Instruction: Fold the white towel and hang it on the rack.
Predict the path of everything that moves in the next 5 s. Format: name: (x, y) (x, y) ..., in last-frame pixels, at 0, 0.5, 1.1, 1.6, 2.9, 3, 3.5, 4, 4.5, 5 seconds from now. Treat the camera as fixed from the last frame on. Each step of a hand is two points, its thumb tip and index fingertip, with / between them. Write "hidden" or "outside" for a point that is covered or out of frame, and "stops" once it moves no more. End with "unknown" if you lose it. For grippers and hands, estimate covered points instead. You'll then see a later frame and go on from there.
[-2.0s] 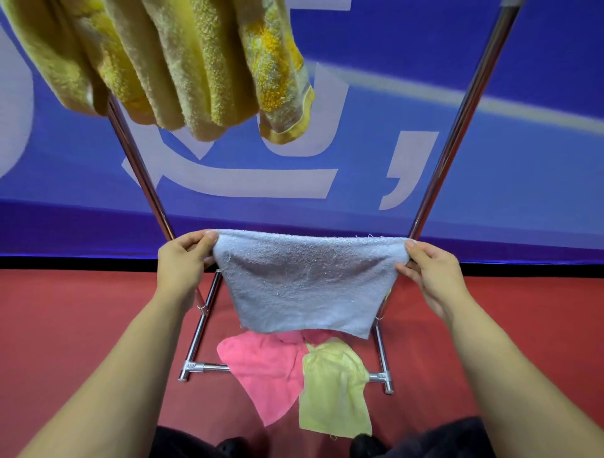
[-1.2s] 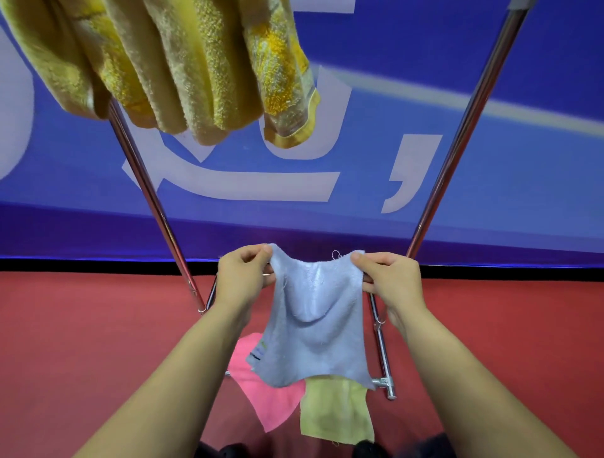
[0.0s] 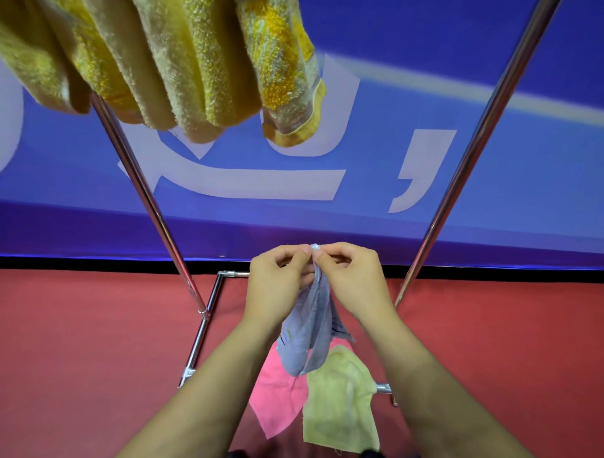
white towel with stripes: (310, 316) (332, 295) (333, 287) (333, 289) (327, 292) (334, 291) (348, 313) (331, 303) (303, 318) (312, 316)
left hand: (306, 248)/(315, 252) (286, 264)/(293, 248) (311, 281)/(305, 254) (304, 290)/(291, 286) (303, 279)/(304, 255) (303, 289)/(307, 285) (325, 318)/(348, 293) (310, 291)/(312, 265) (301, 279)/(299, 255) (300, 274)/(306, 260)
right hand: (315, 250)/(311, 254) (345, 243)/(343, 244) (360, 235)/(355, 233) (368, 234)/(366, 233) (380, 239)/(377, 240) (376, 240)/(373, 242) (372, 243)/(369, 245) (355, 255)/(353, 258) (316, 277)/(316, 277) (312, 279)/(314, 276)

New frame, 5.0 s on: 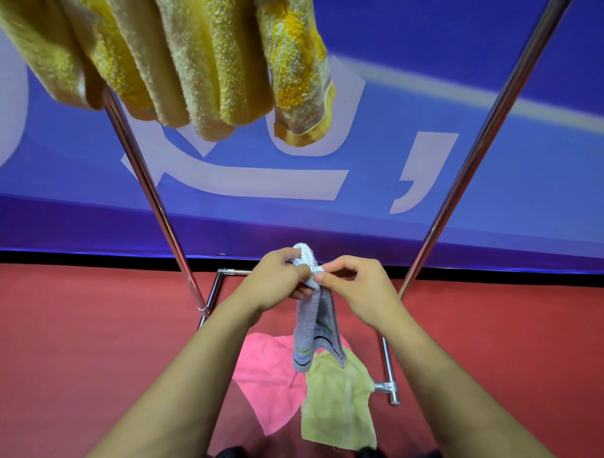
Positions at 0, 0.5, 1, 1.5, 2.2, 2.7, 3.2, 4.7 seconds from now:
white towel with stripes: (316, 314) (312, 314) (326, 302) (323, 291) (329, 294) (326, 286) (319, 270) (326, 316)
left hand: (305, 273)/(311, 259) (293, 267)/(310, 271) (312, 263)/(303, 259) (329, 266)/(321, 235) (341, 257)/(341, 239) (339, 244)/(341, 233) (334, 222)/(337, 200) (305, 264)/(299, 268)
right hand: (316, 278)/(319, 274) (316, 277)/(320, 268) (341, 255)/(339, 251) (346, 243)/(339, 236) (349, 236)/(342, 225) (321, 271)/(325, 249) (304, 309)/(313, 310) (319, 303)/(322, 240)

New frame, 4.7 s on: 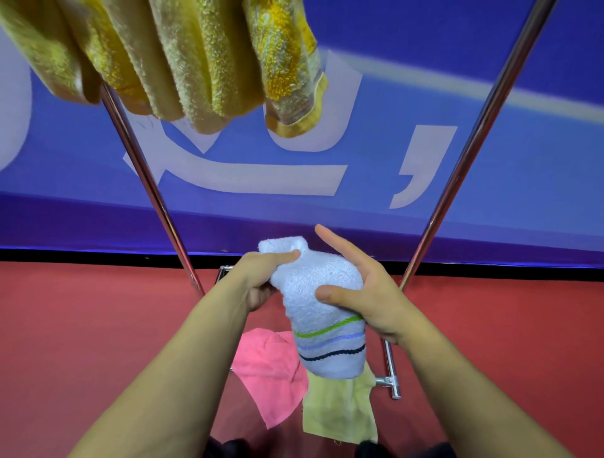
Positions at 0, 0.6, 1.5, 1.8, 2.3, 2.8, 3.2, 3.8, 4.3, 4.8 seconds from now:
white towel with stripes: (323, 307) (341, 299) (322, 290) (325, 313) (344, 291) (341, 301) (315, 270) (325, 264) (351, 182) (345, 0)
left hand: (302, 256)/(297, 262) (313, 226)/(354, 250) (336, 268)/(335, 263) (348, 295)/(344, 290) (353, 317)/(355, 295) (353, 303)/(355, 288) (321, 262)/(320, 259) (325, 243)/(338, 248) (336, 155)/(348, 181) outside
right hand: (314, 293)/(317, 231) (347, 257)/(350, 209) (355, 237)/(362, 220) (330, 272)/(328, 264) (351, 236)/(355, 239) (343, 249)/(347, 248) (340, 244)/(339, 244) (334, 248)/(327, 253) (400, 156)/(393, 139) outside

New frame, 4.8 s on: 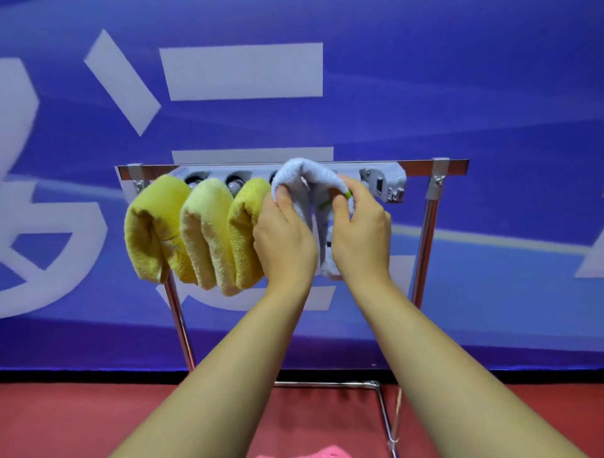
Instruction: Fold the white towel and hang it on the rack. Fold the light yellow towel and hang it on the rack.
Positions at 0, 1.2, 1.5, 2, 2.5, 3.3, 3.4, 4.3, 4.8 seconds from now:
white towel with stripes: (314, 208) (314, 266) stops
light yellow towel: outside outside outside outside outside outside outside (292, 435) (313, 428)
left hand: (276, 186)/(291, 196) (300, 409)/(294, 395) outside/(289, 454) outside (305, 455)/(303, 451) (342, 423)/(343, 397) (356, 413)/(353, 393) (272, 394)/(275, 407) (255, 393)/(264, 404)
right hand: (344, 197)/(334, 179) (331, 427)/(332, 405) outside outside outside (335, 327)/(333, 325) (336, 320)/(334, 316) (332, 398)/(325, 380) (363, 389)/(357, 376)

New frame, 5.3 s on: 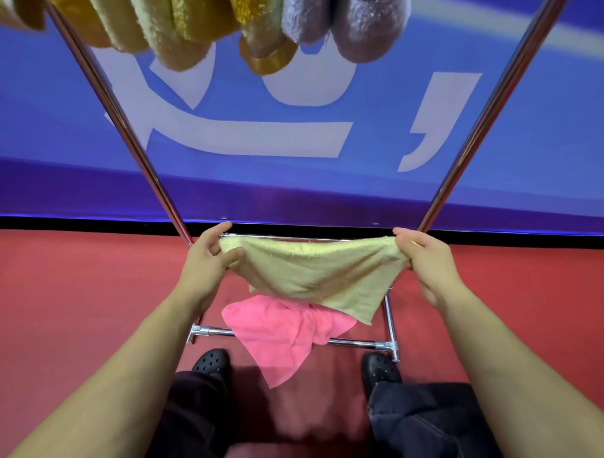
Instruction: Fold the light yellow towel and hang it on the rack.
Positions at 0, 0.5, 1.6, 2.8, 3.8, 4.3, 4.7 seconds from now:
light yellow towel: (316, 272) (315, 294) (314, 304) (307, 276) (306, 285) (296, 296) (304, 279)
left hand: (244, 250)/(235, 226) (229, 259)/(238, 250) (238, 264)/(234, 276) (214, 236)/(217, 242) (293, 244)/(298, 245) (292, 240)/(302, 242) (295, 256)/(312, 239)
right hand: (397, 238)/(392, 231) (403, 242)/(396, 235) (396, 275)/(403, 277) (400, 240)/(400, 242) (310, 241)/(309, 245) (304, 240)/(296, 240) (318, 234)/(314, 234)

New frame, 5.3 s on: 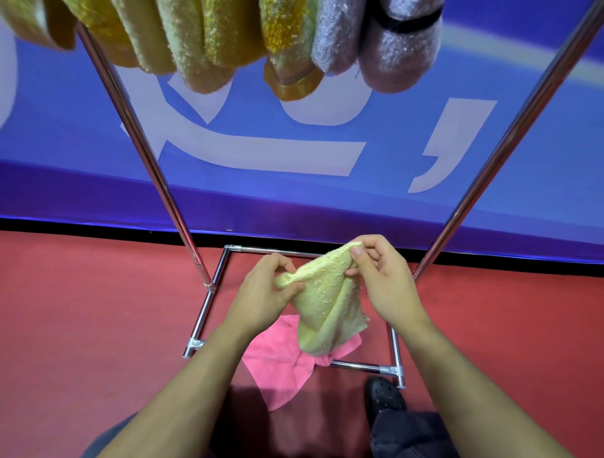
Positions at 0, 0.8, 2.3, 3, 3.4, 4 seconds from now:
light yellow towel: (328, 297) (337, 291) (334, 312) (296, 325) (306, 316) (304, 327)
left hand: (303, 287)/(295, 275) (297, 282)/(287, 287) (307, 315)/(323, 281) (301, 295)/(299, 268) (300, 296)/(301, 265) (291, 291)/(306, 270)
right hand: (354, 249)/(349, 249) (377, 249)/(372, 252) (359, 259)/(356, 262) (308, 293)/(307, 292) (308, 293)/(308, 292) (307, 298)/(313, 288)

